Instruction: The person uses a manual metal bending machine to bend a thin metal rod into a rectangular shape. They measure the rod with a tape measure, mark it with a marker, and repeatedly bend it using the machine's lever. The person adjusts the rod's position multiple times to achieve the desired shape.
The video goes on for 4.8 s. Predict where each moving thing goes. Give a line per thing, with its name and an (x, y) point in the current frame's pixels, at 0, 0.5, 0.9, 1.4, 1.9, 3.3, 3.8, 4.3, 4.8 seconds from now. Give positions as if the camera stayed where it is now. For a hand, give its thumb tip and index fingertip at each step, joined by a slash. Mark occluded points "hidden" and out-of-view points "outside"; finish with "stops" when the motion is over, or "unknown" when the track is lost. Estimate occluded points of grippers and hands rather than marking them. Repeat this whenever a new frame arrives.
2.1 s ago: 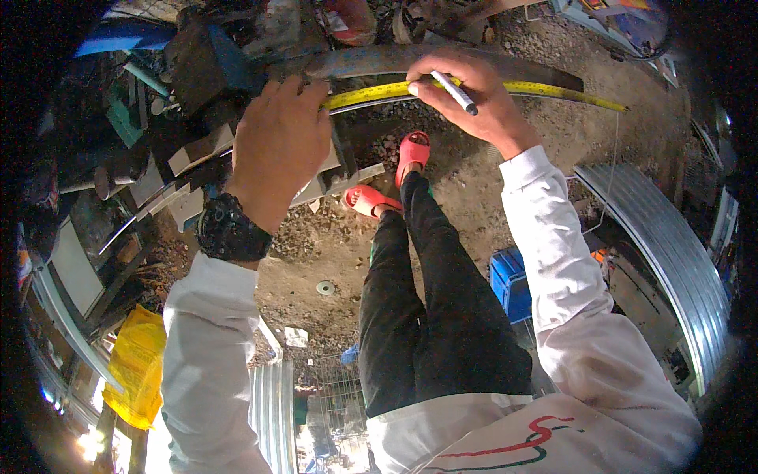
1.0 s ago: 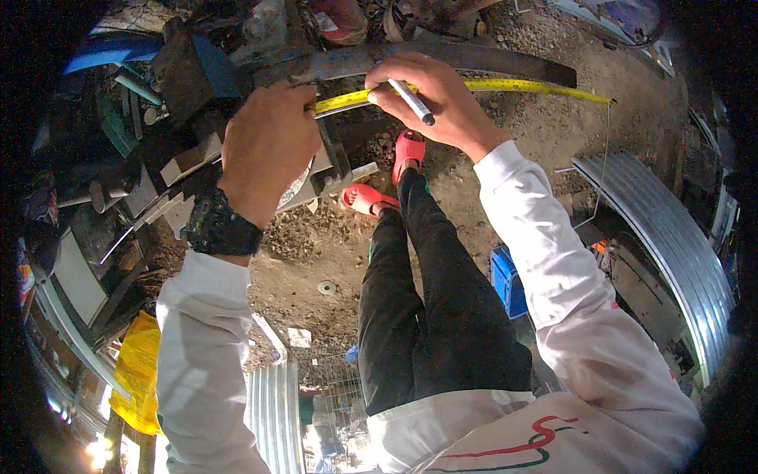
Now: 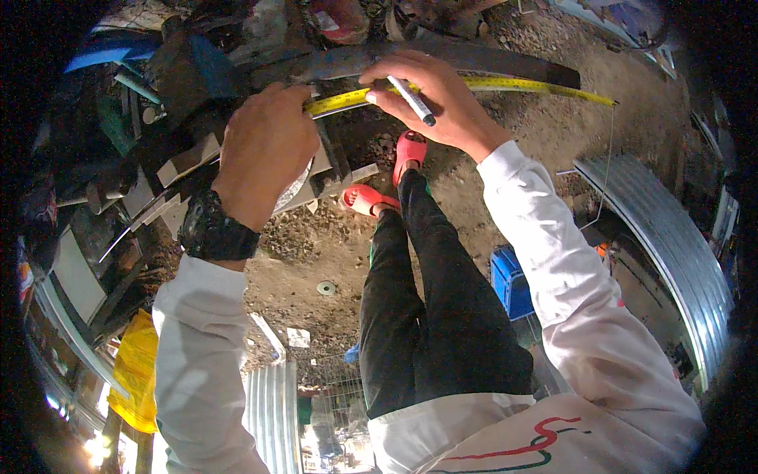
yellow tape measure: (338, 102) (336, 104) (335, 104) (339, 102) (349, 83) hidden hidden hidden hidden
white marker pen: (411, 101) (400, 148) (388, 145) (403, 143) (538, 136) (682, 422) hidden hidden (693, 127)
thin bent metal rod: (343, 109) (336, 113) (333, 114) (340, 110) (297, 112) stops
left hand: (299, 112)/(301, 96) (298, 118)/(300, 102) (302, 109)/(300, 97) (299, 115)/(302, 103) (316, 106)/(293, 70) (462, 247)/(423, 139) unknown
right hand: (373, 97)/(374, 80) (358, 141)/(359, 121) (350, 139)/(353, 123) (362, 138)/(365, 124) (504, 98)/(503, 75) unknown

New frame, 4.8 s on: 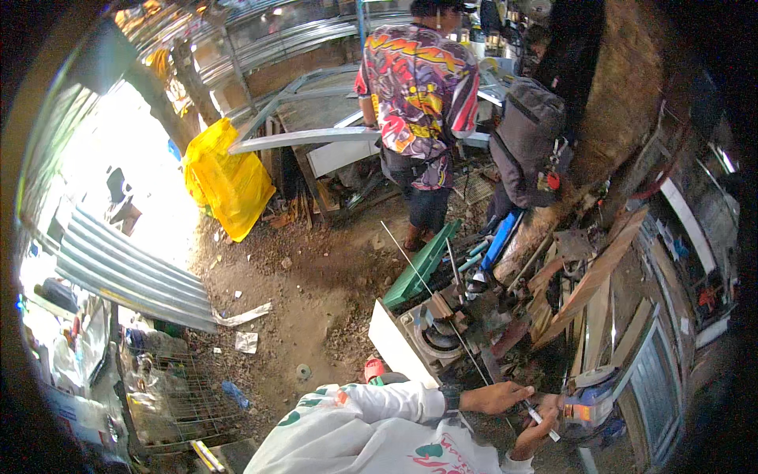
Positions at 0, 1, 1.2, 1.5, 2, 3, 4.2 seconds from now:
yellow tape measure: hidden (405, 376) (422, 316) hidden hidden hidden hidden
white marker pen: (542, 423) (447, 357) (470, 355) hidden hidden hidden hidden
thin bent metal rod: (464, 344) (464, 344) (464, 344) (464, 344) (464, 344) (464, 344) (461, 377)
left hand: (532, 390)/(519, 404) (436, 347)/(435, 372) (422, 318)/(432, 335) (442, 325)/(460, 337) (463, 376)/(465, 373) (436, 383)/(433, 380) (412, 283)/(424, 275)
right hand: (554, 411)/(552, 405) (451, 341)/(446, 345) (463, 335)/(458, 336) (446, 345)/(454, 337) (592, 386)/(589, 394) (608, 409)/(609, 408) (511, 443)/(515, 441)

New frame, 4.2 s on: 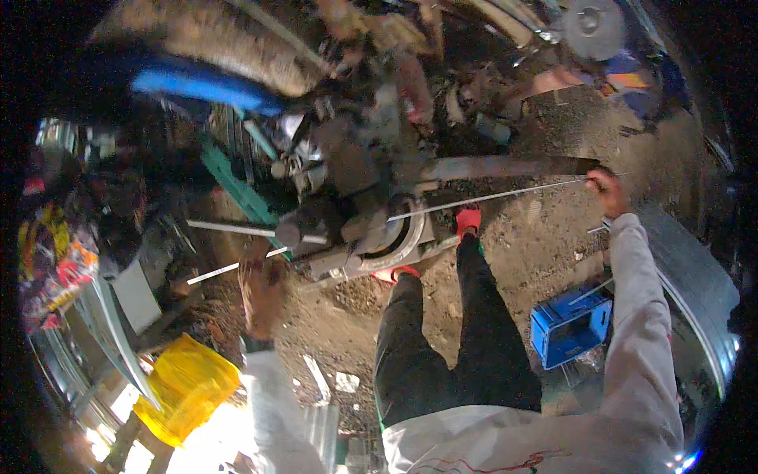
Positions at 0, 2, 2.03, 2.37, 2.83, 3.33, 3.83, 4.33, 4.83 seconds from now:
thin bent metal rod: (456, 204) (452, 204) (451, 204) (449, 201) (452, 204) (454, 198) (466, 204) (476, 201) (465, 193)
left hand: (278, 268)/(267, 247) (315, 116)/(321, 100) (318, 112)/(323, 99) (335, 94)/(324, 106) (303, 92)/(315, 89) (191, 226)/(191, 213) (247, 252)/(259, 240) (243, 250)/(251, 237) (231, 277)/(242, 271)
right hand: (588, 185)/(589, 178) (588, 192)/(589, 185) (588, 192)/(590, 186) (588, 192)/(589, 184) (589, 194)/(591, 187) (581, 178)/(582, 177) (598, 205)/(602, 196) (635, 196)/(631, 197) (626, 173)/(622, 168)

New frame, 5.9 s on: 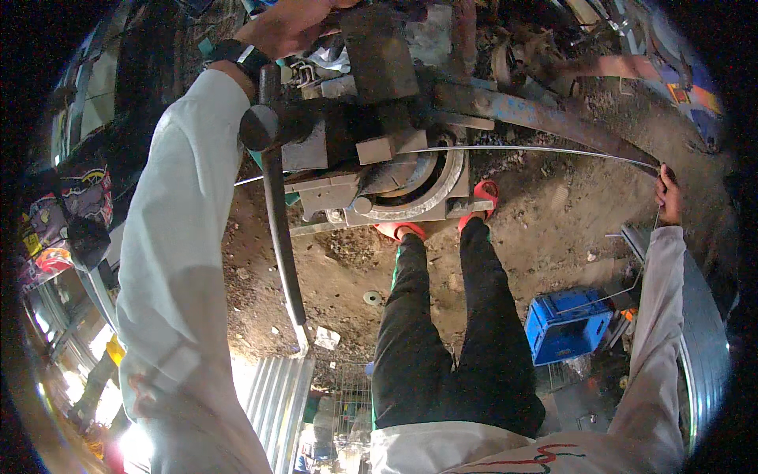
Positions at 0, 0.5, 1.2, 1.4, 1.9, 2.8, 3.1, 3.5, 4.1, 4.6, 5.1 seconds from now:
thin bent metal rod: (515, 147) (514, 148) (514, 150) (515, 149) (517, 151) (516, 152) (517, 151) (511, 152) (515, 159) (481, 158) (516, 152)
left hand: outside/(368, 0) outside outside (353, 4)/outside outside outside outside (344, 8)/outside (293, 26)/(303, 9) (306, 20)/(314, 17) outside
right hand: (663, 163)/(661, 172) (660, 160)/(655, 167) (660, 164)/(654, 170) (658, 159)/(652, 165) (659, 162)/(654, 169) (658, 163)/(653, 172) (660, 164)/(654, 172) (655, 165)/(649, 166) (628, 160)/(624, 172) (619, 157)/(612, 160) (658, 162)/(652, 171)

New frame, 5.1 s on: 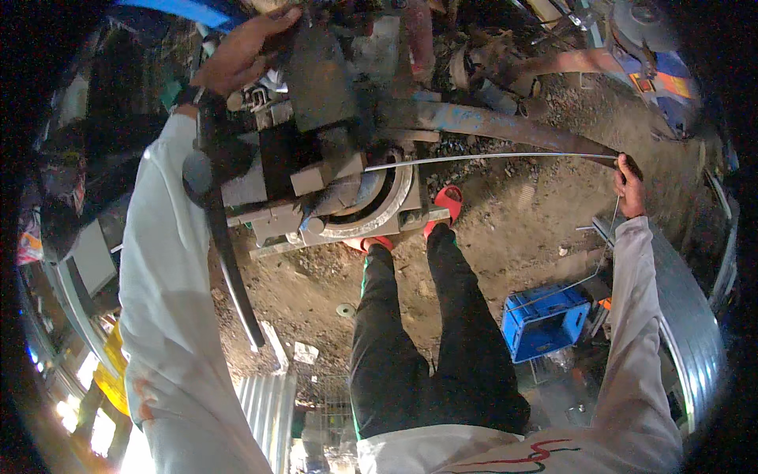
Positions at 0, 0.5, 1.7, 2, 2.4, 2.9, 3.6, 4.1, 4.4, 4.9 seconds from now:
thin bent metal rod: (474, 156) (474, 153) (468, 159) (476, 160) (473, 160) (476, 169) (472, 170) (471, 174) (478, 169) (482, 162)
steel T-bar clamp handle: (221, 243) (221, 243) (221, 243) (221, 243) (221, 243) (221, 232) (223, 227) (184, 231) (155, 163) (155, 163)
left hand: (298, 18)/(313, 17) (297, 12)/(310, 13) (317, 4)/(306, 24) (302, 16)/(309, 14) (325, 3)/(307, 31) (212, 291)/(204, 270) (236, 292)/(258, 281) (124, 252)/(164, 233) (70, 115)/(102, 87) (179, 193)/(196, 173)
right hand: (623, 155)/(616, 164) (624, 156)/(619, 165) (623, 158)/(617, 165) (624, 159)/(617, 167) (624, 158)/(618, 166) (620, 168)/(614, 178) (617, 171)/(616, 184) (615, 171)/(613, 182) (618, 168)/(616, 181) (623, 170)/(615, 171)

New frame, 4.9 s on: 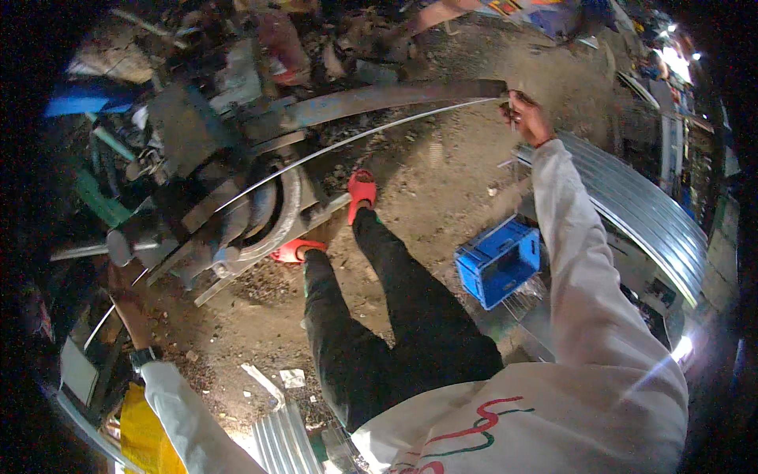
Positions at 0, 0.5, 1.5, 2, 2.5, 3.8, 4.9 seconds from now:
left hand: (116, 275)/(124, 251) (160, 288)/(144, 269) (155, 282)/(153, 274) (145, 282)/(147, 277) (157, 286)/(155, 279) (156, 281)/(147, 262) (162, 270)/(158, 253)
right hand: (511, 93)/(504, 96) (509, 91)/(497, 100) (504, 83)/(504, 98) (508, 82)/(496, 102) (501, 89)/(501, 105) (507, 79)/(505, 88) (480, 58)/(479, 53)

